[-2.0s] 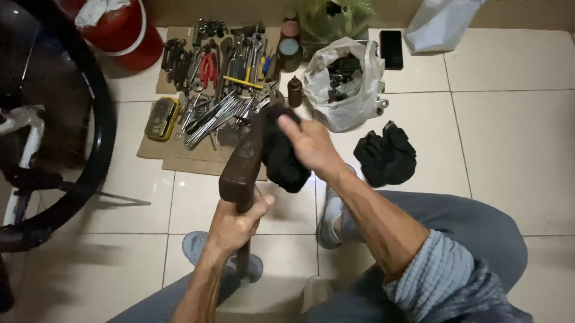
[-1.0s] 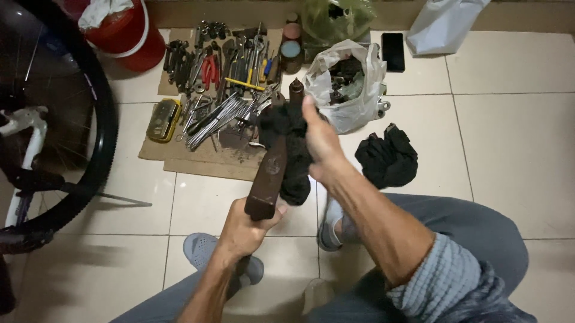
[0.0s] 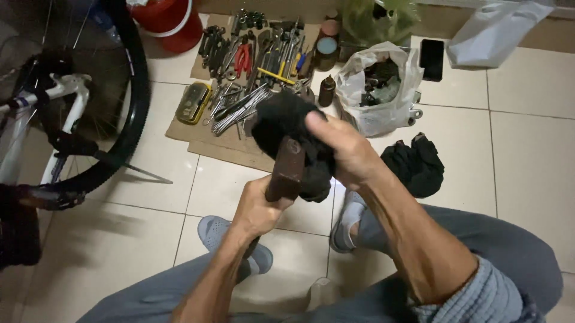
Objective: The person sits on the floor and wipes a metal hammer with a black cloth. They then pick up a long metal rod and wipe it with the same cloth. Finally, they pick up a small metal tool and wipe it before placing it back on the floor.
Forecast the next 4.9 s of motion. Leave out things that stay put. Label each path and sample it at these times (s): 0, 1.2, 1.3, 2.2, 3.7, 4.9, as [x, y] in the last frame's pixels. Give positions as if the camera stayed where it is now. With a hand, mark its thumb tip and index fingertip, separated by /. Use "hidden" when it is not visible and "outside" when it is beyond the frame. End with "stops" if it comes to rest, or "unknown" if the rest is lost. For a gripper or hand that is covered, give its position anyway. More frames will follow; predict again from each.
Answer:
metal hammer with wooden handle: [286, 175] [287, 181] [281, 179] [286, 177] [272, 165] [256, 150]
black wiping cloth: [289, 130] [315, 154] [314, 157] [318, 162] [313, 171] [280, 152]
left hand: [292, 198]/[285, 201] [291, 203]/[287, 207] [293, 201]/[285, 210] [291, 199]/[288, 207] [304, 203]/[287, 215] [295, 200]/[282, 210]
right hand: [311, 120]/[292, 118] [300, 134]/[297, 129] [297, 136]/[298, 136] [302, 136]/[296, 132] [305, 109]/[296, 117] [276, 144]/[274, 125]

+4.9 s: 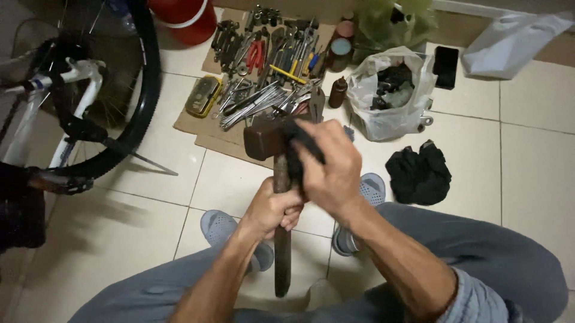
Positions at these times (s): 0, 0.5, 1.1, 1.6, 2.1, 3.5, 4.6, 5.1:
metal hammer with wooden handle: [272, 147] [285, 157] [277, 154] [283, 153] [282, 154] [295, 163] [263, 157] [276, 159]
black wiping cloth: [299, 151] [316, 153] [304, 155] [313, 154] [312, 157] [317, 187] [328, 125] [331, 145]
left hand: [308, 200]/[294, 210] [315, 202]/[301, 210] [313, 204]/[305, 213] [310, 200]/[299, 211] [303, 196]/[298, 210] [298, 190]/[292, 193] [299, 204]/[280, 210] [306, 208]/[283, 216]
right hand: [296, 143]/[296, 123] [318, 134]/[321, 120] [303, 147]/[299, 135] [321, 135]/[317, 126] [314, 144]/[309, 137] [321, 161]/[312, 150] [338, 89]/[346, 75] [351, 134]/[350, 107]

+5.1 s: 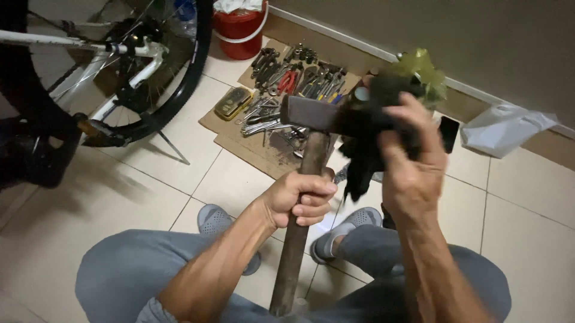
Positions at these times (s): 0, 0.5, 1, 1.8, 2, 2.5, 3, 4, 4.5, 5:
metal hammer with wooden handle: [316, 145] [332, 187] [332, 188] [344, 182] [332, 185] [330, 164] [324, 167] [327, 169] [320, 149] [339, 163]
black wiping cloth: [370, 135] [355, 143] [355, 148] [379, 140] [349, 156] [364, 147] [347, 145] [365, 150] [362, 175] [366, 151]
left hand: [330, 191]/[310, 192] [345, 221]/[315, 220] [345, 225]/[322, 222] [353, 227]/[331, 222] [348, 218]/[327, 213] [343, 206]/[323, 204] [340, 204]/[323, 201] [322, 186]/[318, 181] [314, 173]/[303, 165] [335, 187]/[321, 178]
right hand: [386, 131]/[393, 108] [344, 159]/[353, 121] [358, 156]/[355, 125] [419, 111]/[399, 123] [351, 144]/[353, 132] [382, 140]/[386, 114] [343, 143]/[352, 118] [391, 141]/[386, 135] [411, 155]/[396, 147] [386, 134]/[383, 126]

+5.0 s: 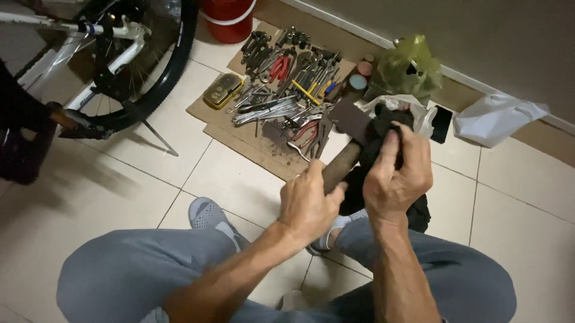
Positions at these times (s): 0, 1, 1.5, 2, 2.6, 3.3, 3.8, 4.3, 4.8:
metal hammer with wooden handle: [344, 160] [335, 188] [331, 180] [308, 146] [296, 171] [289, 189] [260, 179] [270, 193] [279, 212]
black wiping cloth: [376, 148] [364, 177] [431, 171] [399, 162] [330, 199] [305, 197] [291, 210] [295, 208] [279, 193]
left hand: [340, 185]/[325, 175] [321, 196]/[322, 185] [328, 202]/[313, 189] [334, 163]/[311, 171] [290, 150]/[305, 182] [301, 233]/[285, 250] [280, 218]/[267, 233] [283, 232]/[281, 235] [282, 237]/[280, 239]
right hand: [397, 130]/[394, 122] [362, 134]/[363, 139] [496, 94]/[492, 118] [470, 125]/[454, 121] [352, 165]/[332, 166] [308, 172]/[331, 165] [290, 230]/[303, 201] [284, 202]/[293, 205] [272, 182]/[285, 187]

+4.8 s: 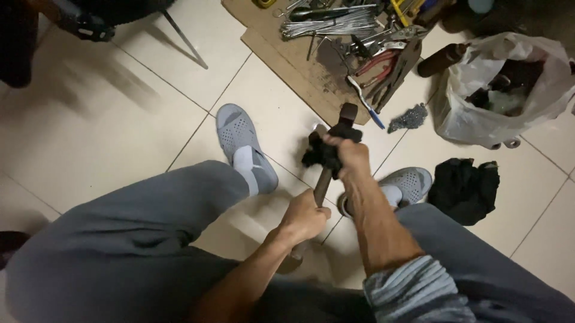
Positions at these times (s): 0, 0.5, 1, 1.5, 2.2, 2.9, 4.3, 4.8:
metal hammer with wooden handle: [324, 178] [352, 129] [355, 178] [372, 188] [366, 134] [381, 144] [364, 161] [378, 182]
black wiping cloth: [327, 150] [337, 156] [362, 135] [374, 146] [463, 154] [432, 147] [405, 132] [376, 145]
left hand: [322, 210]/[319, 209] [323, 201]/[320, 197] [357, 235]/[346, 229] [363, 259]/[355, 247] [364, 226]/[358, 217] [369, 230]/[357, 228] [363, 225]/[358, 224] [364, 237]/[360, 225]
right hand: [322, 136]/[335, 142] [323, 158]/[337, 160] [366, 123]/[359, 121] [397, 137]/[387, 126] [436, 137]/[486, 148] [417, 133]/[454, 120] [471, 138]/[447, 130] [391, 122]/[389, 130]

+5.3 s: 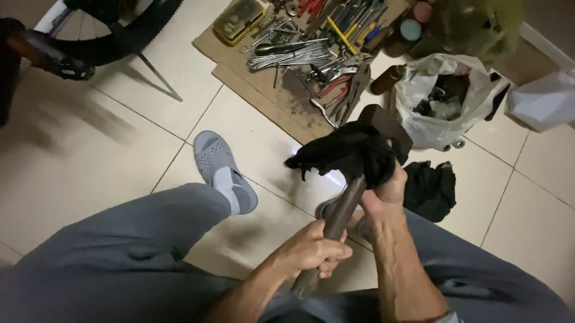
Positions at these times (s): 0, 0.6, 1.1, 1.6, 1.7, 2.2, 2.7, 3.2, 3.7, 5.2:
metal hammer with wooden handle: [356, 188] [360, 192] [348, 186] [373, 104] [377, 100] [276, 139] [271, 132] [270, 157] [298, 155] [293, 86]
black wiping cloth: [352, 153] [359, 158] [369, 140] [352, 154] [357, 150] [304, 170] [306, 183] [312, 221] [332, 228] [342, 236]
left hand: [351, 252]/[338, 244] [356, 258]/[340, 249] [343, 227]/[337, 223] [355, 233]/[345, 232] [348, 217]/[337, 192] [295, 158]/[304, 151] [280, 148]/[286, 152] [258, 133]/[279, 133] [289, 127]/[305, 132] [343, 93]/[314, 120]
right hand: [353, 136]/[348, 138] [388, 147]/[381, 157] [360, 133]/[364, 135] [335, 165]/[333, 158] [337, 168]/[337, 158] [300, 199]/[300, 177] [300, 213]/[300, 157] [310, 247]/[310, 202] [316, 247]/[310, 214] [326, 261]/[325, 246]

